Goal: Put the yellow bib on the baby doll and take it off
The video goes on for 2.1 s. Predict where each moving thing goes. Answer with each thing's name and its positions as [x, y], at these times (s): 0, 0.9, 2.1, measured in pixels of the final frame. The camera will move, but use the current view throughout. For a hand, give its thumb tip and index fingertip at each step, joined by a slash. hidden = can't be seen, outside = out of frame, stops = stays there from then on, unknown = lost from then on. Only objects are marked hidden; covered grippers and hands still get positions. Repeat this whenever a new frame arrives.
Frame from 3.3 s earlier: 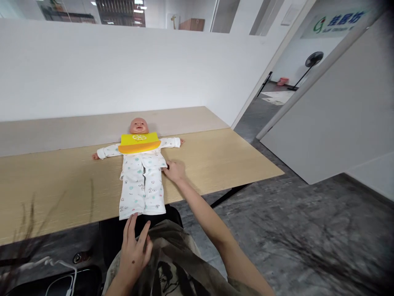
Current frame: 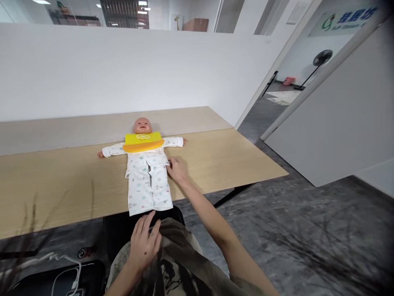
left hand: [154, 228]/[160, 222] [126, 174]/[127, 167] [129, 130]/[130, 132]
right hand: [168, 165]/[168, 161] [152, 166]/[149, 165] [154, 128]/[155, 131]

